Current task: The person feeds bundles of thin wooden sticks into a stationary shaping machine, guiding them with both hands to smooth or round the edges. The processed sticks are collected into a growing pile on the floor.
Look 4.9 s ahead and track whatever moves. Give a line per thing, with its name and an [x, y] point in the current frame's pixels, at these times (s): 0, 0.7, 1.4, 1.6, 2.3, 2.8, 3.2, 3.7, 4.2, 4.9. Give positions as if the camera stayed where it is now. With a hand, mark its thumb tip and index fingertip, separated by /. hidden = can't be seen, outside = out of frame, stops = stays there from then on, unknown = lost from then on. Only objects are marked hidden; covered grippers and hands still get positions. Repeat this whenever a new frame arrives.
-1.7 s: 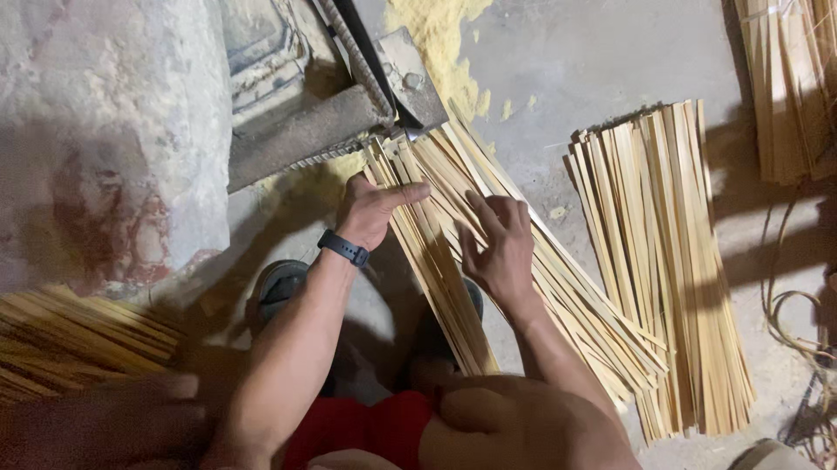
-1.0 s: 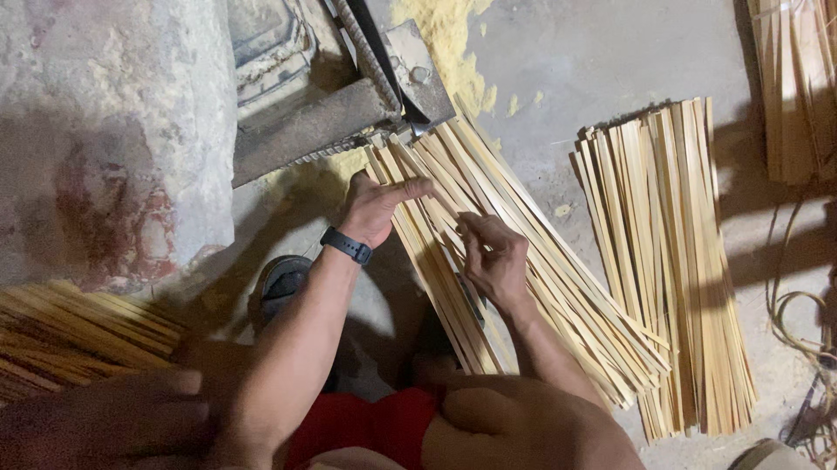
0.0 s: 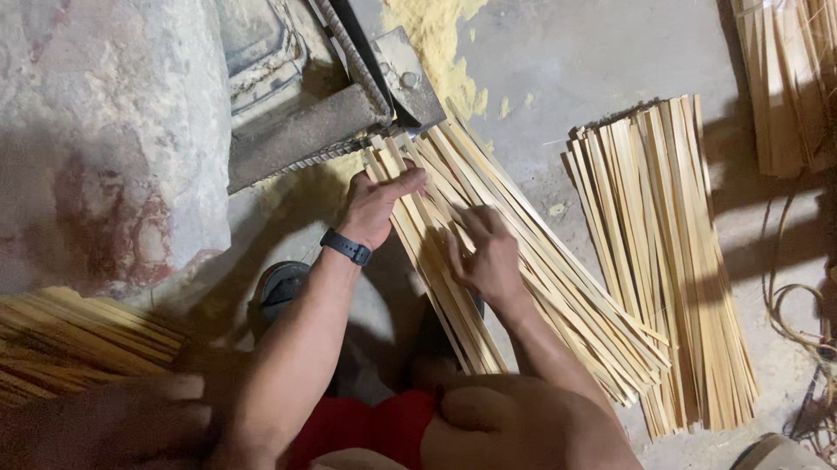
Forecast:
left hand: [418, 177]/[416, 173] [417, 181]/[416, 175] [416, 189]/[412, 188] [420, 188]/[420, 180] [420, 176]/[420, 169] [409, 192]/[411, 172] [408, 180]/[405, 175] [417, 188]/[419, 170] [422, 190]/[409, 182] [405, 175]/[406, 171]
right hand: [458, 226]/[457, 205] [450, 229]/[461, 203] [466, 203]/[459, 185] [454, 220]/[445, 209] [458, 219]/[455, 197] [457, 202]/[451, 178] [429, 177]/[432, 158] [441, 182]/[435, 170] [450, 231]/[458, 201] [427, 164]/[425, 156]

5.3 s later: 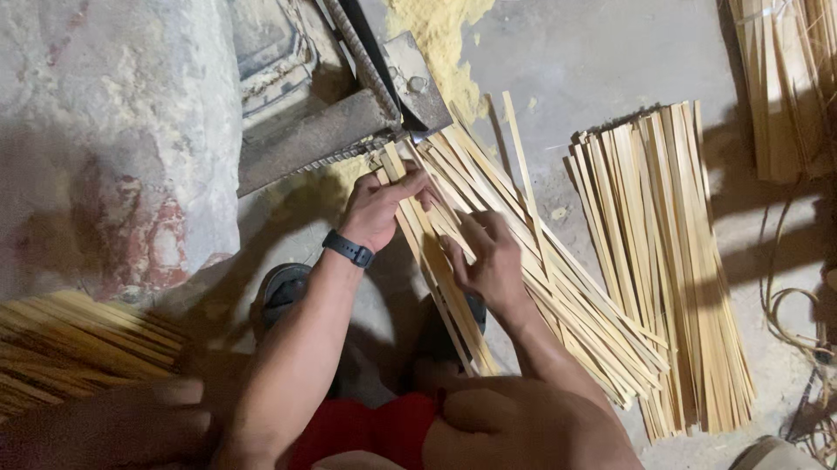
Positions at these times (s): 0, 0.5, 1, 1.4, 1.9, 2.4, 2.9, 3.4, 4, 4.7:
left hand: [419, 177]/[423, 177] [417, 193]/[414, 179] [419, 204]/[422, 184] [417, 181]/[418, 174] [409, 201]/[417, 186] [424, 187]/[428, 174] [423, 192]/[420, 183] [409, 185]/[417, 177] [408, 186]/[417, 171] [436, 177]/[438, 172]
right hand: [461, 229]/[464, 207] [442, 187]/[436, 174] [446, 189]/[442, 176] [465, 223]/[470, 203] [432, 171]/[428, 166] [457, 208]/[449, 201] [461, 223]/[465, 199] [432, 169]/[428, 151] [445, 190]/[443, 182] [456, 221]/[456, 206]

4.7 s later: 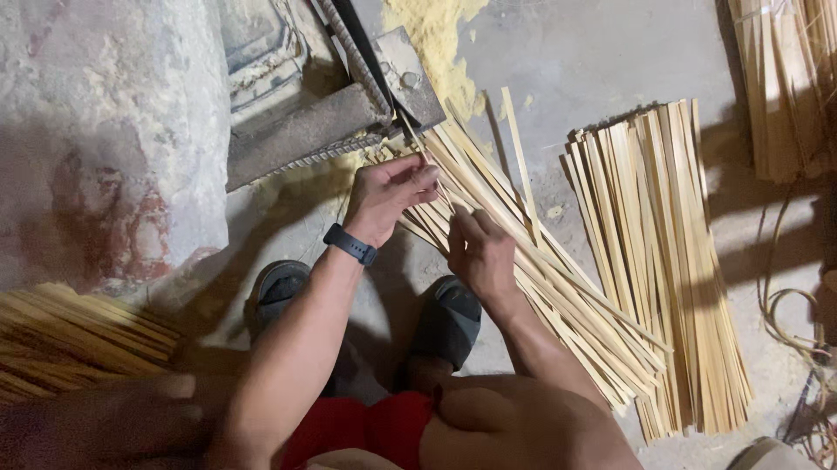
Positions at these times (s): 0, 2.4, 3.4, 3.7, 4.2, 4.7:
loose bunch of pale bamboo strips: [530, 265] [689, 265] outside outside hidden hidden
left hand: [430, 175]/[433, 170] [646, 269]/[667, 194] outside outside [86, 339]/[62, 325] [442, 311]/[451, 279]
right hand: [451, 219]/[450, 204] [741, 241]/[791, 239] [364, 358]/[370, 317] [514, 302]/[528, 266] [602, 353]/[623, 332] [661, 280]/[720, 268]

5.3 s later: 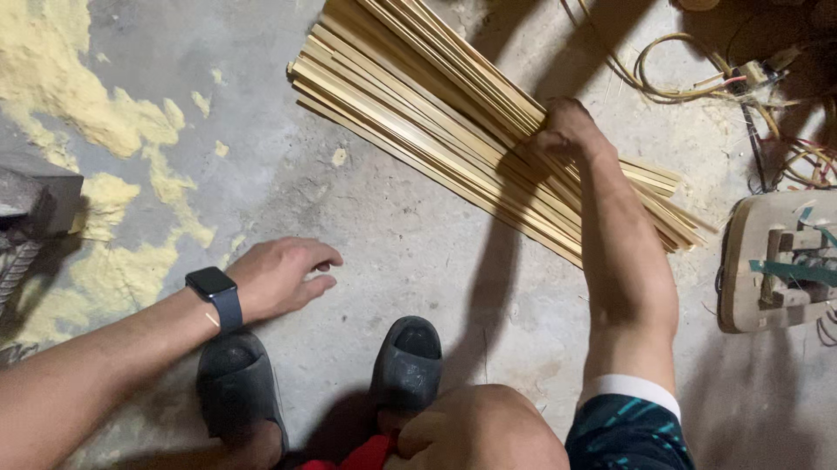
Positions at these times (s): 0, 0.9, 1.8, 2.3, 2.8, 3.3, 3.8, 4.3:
thick bundle of flat bamboo strips: [523, 115] [370, 218] [332, 244] [263, 308] outside outside [280, 379] [285, 332]
left hand: [330, 281]/[335, 261] [379, 198]/[377, 184] [313, 231]/[351, 213] unknown
right hand: [529, 131]/[536, 117] [442, 229]/[474, 179] [390, 323]/[408, 262] [217, 361]/[273, 216] [205, 362]/[264, 277] [229, 400]/[227, 366] [354, 423]/[369, 367] [239, 273]/[244, 270]

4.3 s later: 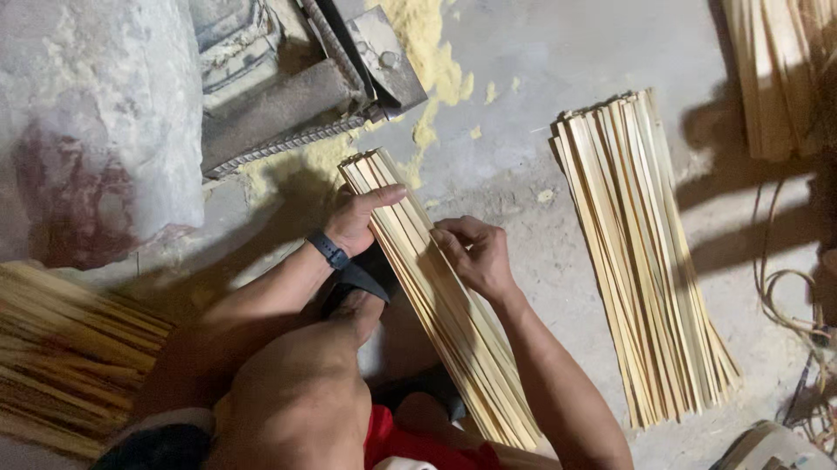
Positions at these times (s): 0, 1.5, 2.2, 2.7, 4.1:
thick bundle of flat bamboo strips: [438, 298] [424, 281] [420, 279] [418, 287] [417, 287]
left hand: [398, 191]/[400, 186] [387, 167]/[393, 162] [384, 172]/[390, 170] [376, 174]/[387, 165] [380, 175]/[379, 160]
right hand: [438, 231]/[437, 230] [431, 200]/[430, 181] [428, 214]/[438, 188] [403, 159]/[405, 133] [427, 214]/[428, 196]

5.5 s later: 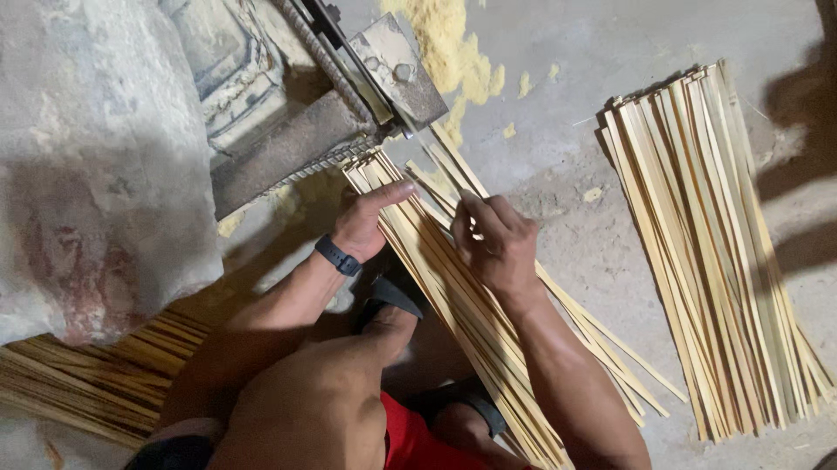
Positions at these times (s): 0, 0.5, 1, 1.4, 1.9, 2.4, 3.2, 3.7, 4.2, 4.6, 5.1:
left hand: [403, 188]/[409, 183] [401, 180]/[414, 174] [409, 184]/[420, 176] [394, 178]/[415, 173] [405, 182]/[417, 173] [411, 181]/[423, 176] [411, 187]/[421, 181] [402, 182]/[413, 178] [414, 182]/[408, 165] [400, 197]/[402, 171] [412, 190]/[414, 179]
right hand: [466, 209]/[463, 195] [429, 169]/[426, 156] [463, 218]/[458, 203] [412, 187]/[419, 147] [453, 204]/[453, 189] [462, 214]/[464, 192] [468, 220]/[468, 198] [416, 174]/[423, 143] [458, 230]/[453, 214] [445, 179]/[444, 175] [463, 221]/[466, 199]

